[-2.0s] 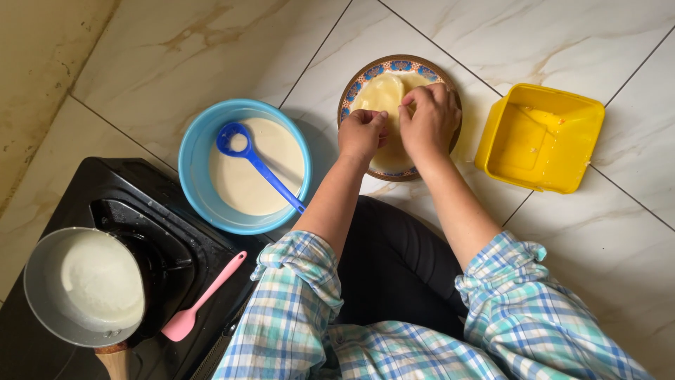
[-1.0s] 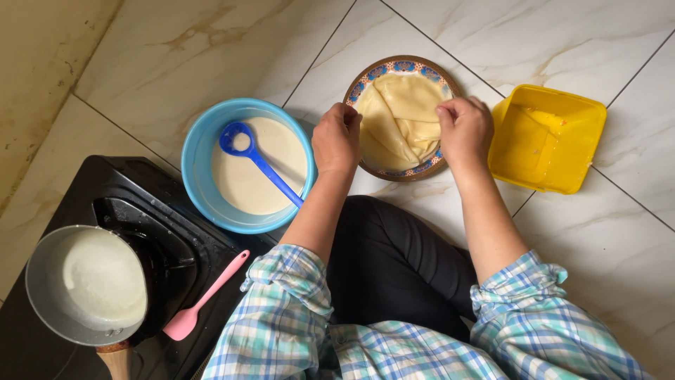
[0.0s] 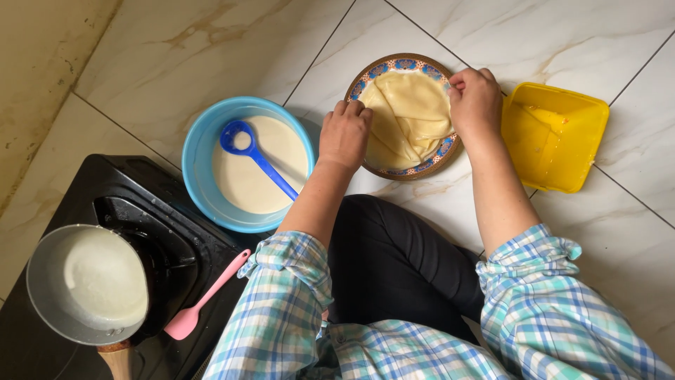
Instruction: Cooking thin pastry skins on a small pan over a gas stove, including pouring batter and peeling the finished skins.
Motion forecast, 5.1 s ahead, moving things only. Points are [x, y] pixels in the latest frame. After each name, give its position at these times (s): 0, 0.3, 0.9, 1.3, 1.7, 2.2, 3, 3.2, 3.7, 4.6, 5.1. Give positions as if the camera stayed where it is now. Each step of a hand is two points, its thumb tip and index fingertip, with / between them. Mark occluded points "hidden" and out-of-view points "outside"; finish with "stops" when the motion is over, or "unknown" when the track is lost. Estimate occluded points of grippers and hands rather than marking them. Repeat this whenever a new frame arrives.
thin pale pastry skin: [408, 114] [403, 113] [395, 108] [397, 119] [396, 118] [397, 108] [407, 113] stops
left hand: [363, 125]/[366, 116] [366, 121]/[371, 118] [379, 122]/[375, 116] [381, 121]/[374, 115] [392, 135]/[378, 133] [426, 123]/[417, 116] [396, 129]/[398, 129] [398, 117]/[399, 119] [394, 111]/[396, 111] [397, 125]/[394, 123] [398, 131]/[392, 127]
right hand: [455, 92]/[454, 86] [424, 121]/[422, 115] [391, 123]/[391, 118] [414, 117]/[414, 112] [409, 118]/[402, 113] [432, 125]/[456, 94] [440, 100]/[442, 69] [433, 97]/[432, 67] [428, 96]/[429, 90] [413, 89]/[402, 88] [424, 120]/[411, 101]

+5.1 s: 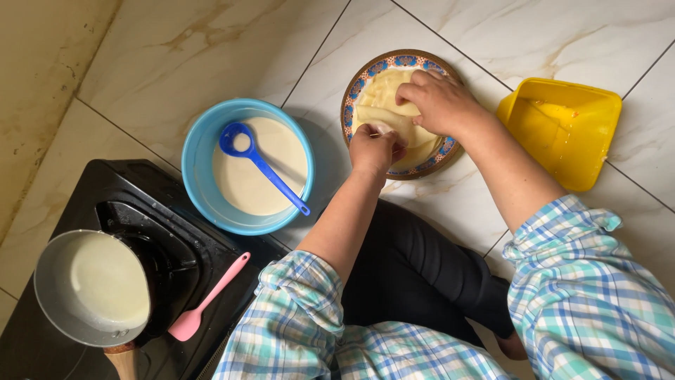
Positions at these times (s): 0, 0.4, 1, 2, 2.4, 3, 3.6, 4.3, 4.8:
thin pale pastry skin: [401, 118] [406, 114] [411, 112] [469, 75] [370, 120] [373, 110] [362, 99] [407, 110] [416, 116]
thin pale pastry skin: hidden hidden hidden [403, 122] [403, 122] [391, 116] [400, 113] [387, 97] [375, 83]
left hand: [391, 134]/[385, 131] [391, 125]/[387, 120] [394, 114]/[399, 103] [378, 112]/[398, 124] [357, 118]/[355, 115] [374, 124]/[375, 111] [364, 124]/[359, 115] [371, 136]/[379, 100] [365, 162]/[388, 104]
right hand: [418, 121]/[403, 103] [421, 92]/[415, 89] [422, 86]/[399, 65] [485, 79]/[480, 67] [427, 119]/[421, 112] [396, 122]/[399, 111] [442, 76]/[437, 72] [436, 132]/[432, 96] [464, 137]/[445, 114]

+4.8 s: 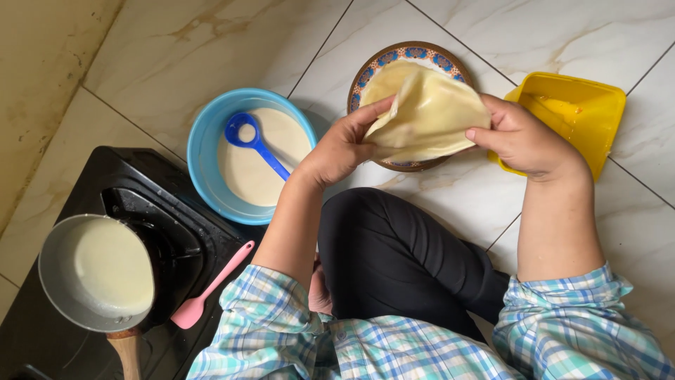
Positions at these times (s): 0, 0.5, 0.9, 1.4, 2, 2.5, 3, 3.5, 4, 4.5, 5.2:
thin pale pastry skin: [424, 116] [400, 112] [413, 104] [410, 110] [400, 106] [375, 93] [356, 92] stops
blue plastic ladle: [263, 149] [263, 149] [263, 149] [263, 149] [263, 149] [263, 149] [263, 149] [263, 149] [263, 149] [234, 143] [244, 144]
left hand: [372, 159]/[399, 102] [381, 125]/[365, 92] [393, 111]/[373, 75] [387, 132]/[367, 97] [363, 157]/[369, 133] [270, 296]/[267, 263] outside outside outside outside outside
right hand: [472, 138]/[454, 114] [425, 110]/[430, 87] [457, 96]/[447, 74] [452, 112]/[449, 89] [429, 145]/[414, 140] [416, 136]/[404, 124] [419, 76]/[407, 58] [328, 123]/[315, 112] [273, 145]/[259, 152] [270, 145]/[256, 138] [250, 168]/[251, 156]

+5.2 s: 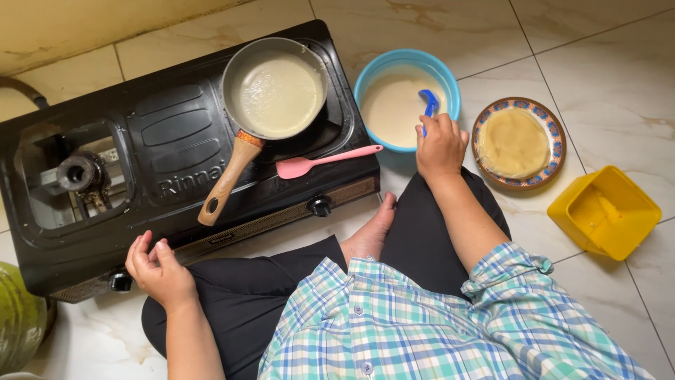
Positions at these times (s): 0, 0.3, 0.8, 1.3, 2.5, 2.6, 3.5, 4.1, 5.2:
blue plastic ladle: [429, 109] [394, 124] [420, 120] [420, 103] [392, 112] [413, 108] [410, 127] [427, 118] [420, 105]
left hand: [159, 243]/[149, 233] [156, 243]/[151, 235] [157, 241]/[153, 233] [158, 243]/[155, 235] [171, 243]/[165, 233] stops
right hand: [416, 126]/[422, 120] [391, 142]/[389, 134] [410, 130]/[412, 130] [409, 126]/[412, 112] [394, 137]/[392, 126] [411, 129]/[410, 119] [410, 144]/[411, 134] [422, 135]/[423, 126] [414, 126]/[414, 116]

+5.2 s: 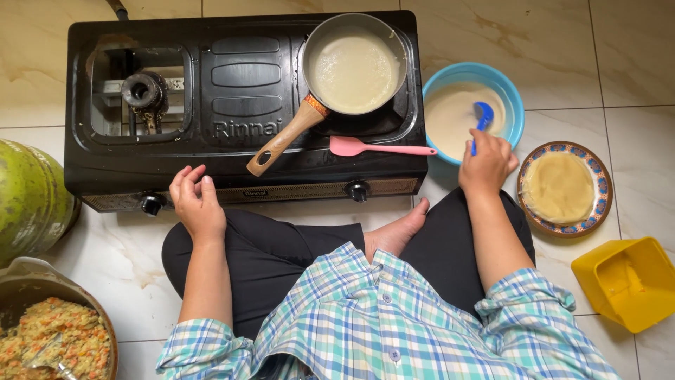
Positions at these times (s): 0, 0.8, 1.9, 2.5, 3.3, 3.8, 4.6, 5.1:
blue plastic ladle: [480, 123] [473, 142] [480, 131] [480, 129] [452, 137] [466, 140] [449, 128] [448, 135]
right hand: [467, 142]/[471, 132] [466, 155]/[468, 147] [471, 148]/[472, 140] [470, 146]/[471, 137] [450, 157]/[449, 145] [461, 157]/[459, 148] [444, 147]/[443, 136] [446, 152]/[444, 143]

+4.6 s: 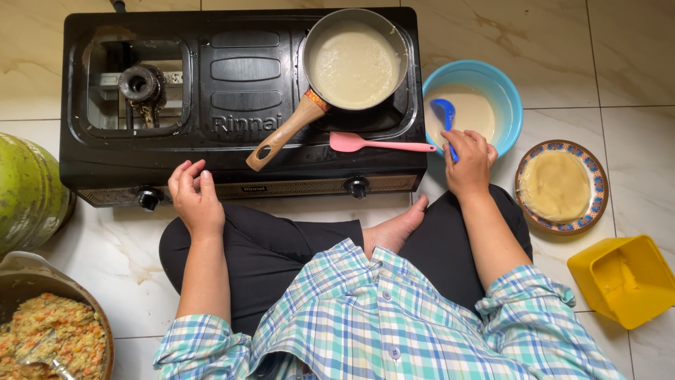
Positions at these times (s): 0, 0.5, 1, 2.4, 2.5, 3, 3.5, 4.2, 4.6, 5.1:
blue plastic ladle: [447, 125] [447, 132] [450, 134] [468, 121] [482, 126] [473, 122] [456, 122] [477, 123] [461, 127] [453, 128]
right hand: [443, 144]/[442, 133] [444, 149]/[442, 140] [449, 149]/[447, 142] [467, 138]/[468, 127] [478, 142]/[479, 133] [471, 140]/[473, 129] [457, 140]/[457, 131] [471, 139]/[472, 130] [462, 143]/[463, 134] [456, 144]/[455, 136]

